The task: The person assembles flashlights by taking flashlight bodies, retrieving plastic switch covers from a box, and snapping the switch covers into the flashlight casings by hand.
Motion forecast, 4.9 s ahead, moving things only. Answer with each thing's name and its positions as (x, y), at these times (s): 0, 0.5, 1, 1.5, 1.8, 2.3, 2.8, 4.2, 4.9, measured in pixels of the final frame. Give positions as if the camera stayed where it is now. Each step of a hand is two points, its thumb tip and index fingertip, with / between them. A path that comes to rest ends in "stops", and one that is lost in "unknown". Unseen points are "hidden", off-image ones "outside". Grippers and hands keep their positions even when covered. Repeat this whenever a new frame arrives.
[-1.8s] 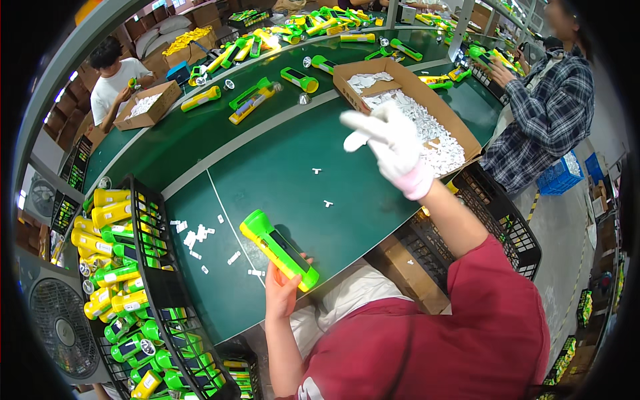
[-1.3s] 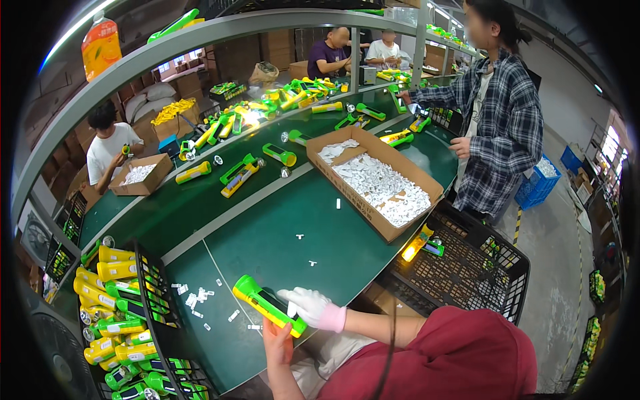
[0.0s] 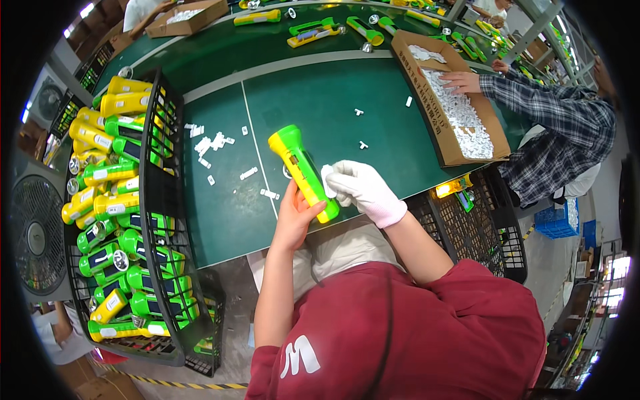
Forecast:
green and yellow flashlight: (303, 174) (306, 176) (310, 177) (314, 176) (315, 177) (303, 178) (307, 177) (317, 180) (316, 181)
white oval plastic cover: (328, 180) (328, 173) (327, 156) (319, 164) (314, 169) (306, 177) (317, 174) hidden hidden
left hand: (325, 205)/(308, 171) (329, 206)/(307, 170) (333, 206)/(310, 171) (333, 205)/(313, 173) (331, 205)/(310, 172) (324, 198)/(311, 172) (330, 203)/(316, 174) (338, 202)/(313, 175) (344, 201)/(310, 178)
right hand: (331, 176)/(329, 181) (331, 167)/(328, 169) (330, 162)/(324, 165) (320, 172)/(315, 166) (320, 171)/(317, 169) (315, 168)/(307, 165) (317, 169)/(306, 165) (322, 173)/(315, 170) (326, 178)/(314, 180)

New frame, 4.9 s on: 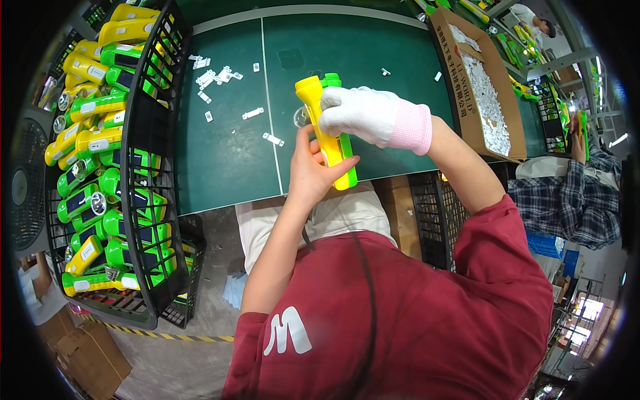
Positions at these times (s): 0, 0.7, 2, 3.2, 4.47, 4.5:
green and yellow flashlight: (329, 133) (327, 139) (336, 148) (328, 173) (292, 175) (293, 175)
white oval plastic cover: hidden (326, 121) (334, 135) hidden hidden hidden
left hand: (357, 161)/(322, 129) (327, 139)/(322, 134) (331, 141)/(331, 141) (300, 159)/(350, 168) (288, 168)/(309, 177) (288, 167)/(309, 177)
right hand: (344, 131)/(330, 130) (327, 135)/(333, 78) (334, 107)/(335, 98) (356, 104)/(326, 100) (300, 96)/(295, 112) (300, 96)/(298, 111)

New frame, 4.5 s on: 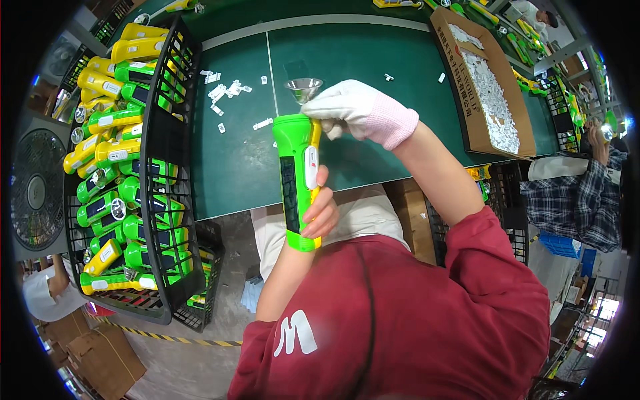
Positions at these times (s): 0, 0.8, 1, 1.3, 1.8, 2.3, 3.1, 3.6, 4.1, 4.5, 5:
green and yellow flashlight: (300, 181) (325, 170) (337, 168) (345, 165) (345, 162) (352, 164) (342, 164) (348, 161) (352, 164) (346, 169) (335, 171)
white oval plastic cover: hidden (308, 160) (325, 156) (335, 156) (338, 156) (346, 155) (347, 153) hidden hidden hidden hidden
left hand: (296, 174)/(315, 182) (294, 159)/(345, 170) (310, 158)/(354, 172) (335, 165)/(343, 166) (354, 182)/(338, 163) (367, 198)/(366, 174) (351, 189)/(352, 176) (357, 193)/(328, 165) (356, 208)/(333, 177) (354, 212)/(338, 181) (343, 218)/(336, 178)
right hand: (302, 107)/(301, 121) (316, 119)/(303, 125) (341, 117)/(313, 122) (346, 118)/(320, 120) (364, 100)/(323, 110) (381, 93)/(331, 108) (379, 93)/(326, 109) (336, 151)/(345, 111) (386, 101)/(345, 111) (377, 129)/(324, 113) (326, 149)/(315, 129)

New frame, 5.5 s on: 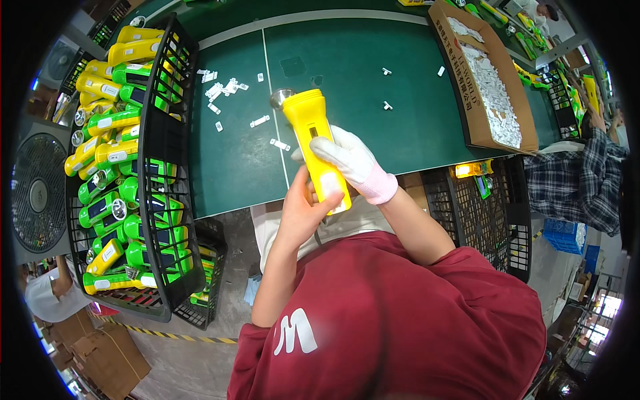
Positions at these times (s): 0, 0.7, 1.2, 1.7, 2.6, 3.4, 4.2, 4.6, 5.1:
green and yellow flashlight: (317, 150) (322, 122) (322, 118) (315, 122) (352, 130) (352, 133) (342, 143) stops
small white switch button: hidden hidden hidden hidden (389, 121) hidden (360, 126) (363, 128) (370, 134)
left hand: (342, 194)/(324, 160) (328, 152)/(326, 135) (329, 151)/(327, 132) (319, 146)/(325, 134) (356, 144)/(351, 130) (368, 156)/(347, 133) (356, 164)/(340, 141) (357, 165)/(341, 143) (355, 169)/(346, 143)
right hand: (315, 143)/(305, 139) (459, 104)/(454, 105) (470, 63)/(468, 63) (466, 71)/(465, 69) (395, 123)/(393, 118) (378, 124)/(378, 111) (371, 129)/(366, 120) (375, 131)/(374, 120) (382, 137)/(379, 131)

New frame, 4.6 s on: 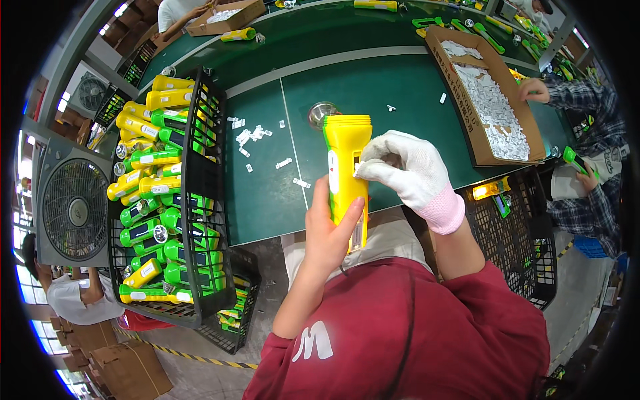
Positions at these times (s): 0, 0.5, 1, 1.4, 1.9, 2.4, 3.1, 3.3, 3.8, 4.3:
green and yellow flashlight: (348, 181) (347, 184) (352, 182) (354, 184) (350, 188) (348, 181) (354, 186) (363, 187) (401, 177) (379, 182)
left hand: (358, 199)/(346, 181) (355, 203)/(349, 181) (361, 207)/(349, 184) (365, 211)/(347, 183) (362, 207)/(348, 186) (360, 192)/(349, 186) (363, 197)/(352, 190) (373, 200)/(361, 194) (408, 210)/(388, 180) (394, 203)/(373, 187)
right hand: (366, 171)/(367, 161) (369, 176)/(370, 170) (373, 178)/(378, 167) (369, 180)/(377, 168) (357, 173)/(368, 151) (349, 162)/(358, 158) (357, 171)/(365, 169) (368, 173)/(376, 171) (409, 173)/(424, 173) (384, 162)/(394, 167)

